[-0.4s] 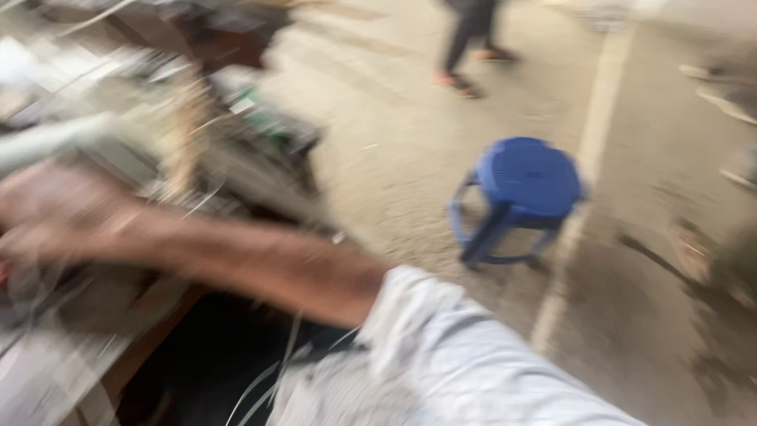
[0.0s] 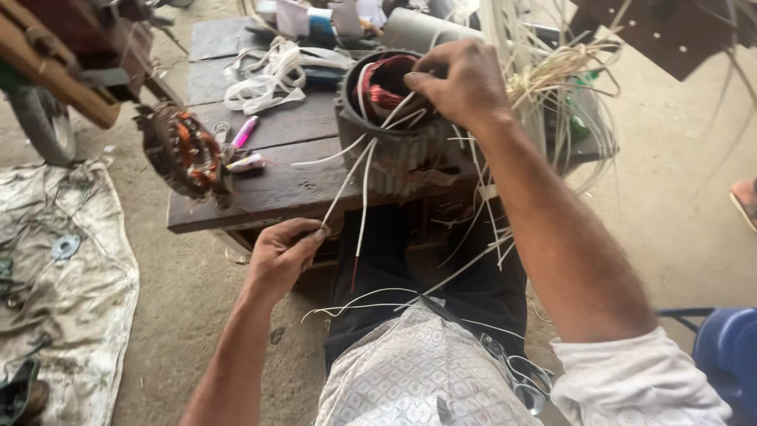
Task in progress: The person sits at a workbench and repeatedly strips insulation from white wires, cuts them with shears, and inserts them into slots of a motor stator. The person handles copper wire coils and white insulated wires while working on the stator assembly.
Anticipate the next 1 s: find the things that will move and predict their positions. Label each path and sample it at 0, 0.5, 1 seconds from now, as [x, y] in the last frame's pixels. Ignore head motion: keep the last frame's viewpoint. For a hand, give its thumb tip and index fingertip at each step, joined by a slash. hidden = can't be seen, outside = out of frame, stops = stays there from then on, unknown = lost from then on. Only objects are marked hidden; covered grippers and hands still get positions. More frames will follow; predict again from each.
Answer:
white insulated lead wire: [347, 181] [357, 166] [397, 103]
left hand: [322, 233]/[328, 230] [341, 214]/[331, 179] [404, 204]/[396, 124]
right hand: [408, 80]/[418, 69] [411, 78]/[428, 72] [430, 50]/[434, 70]

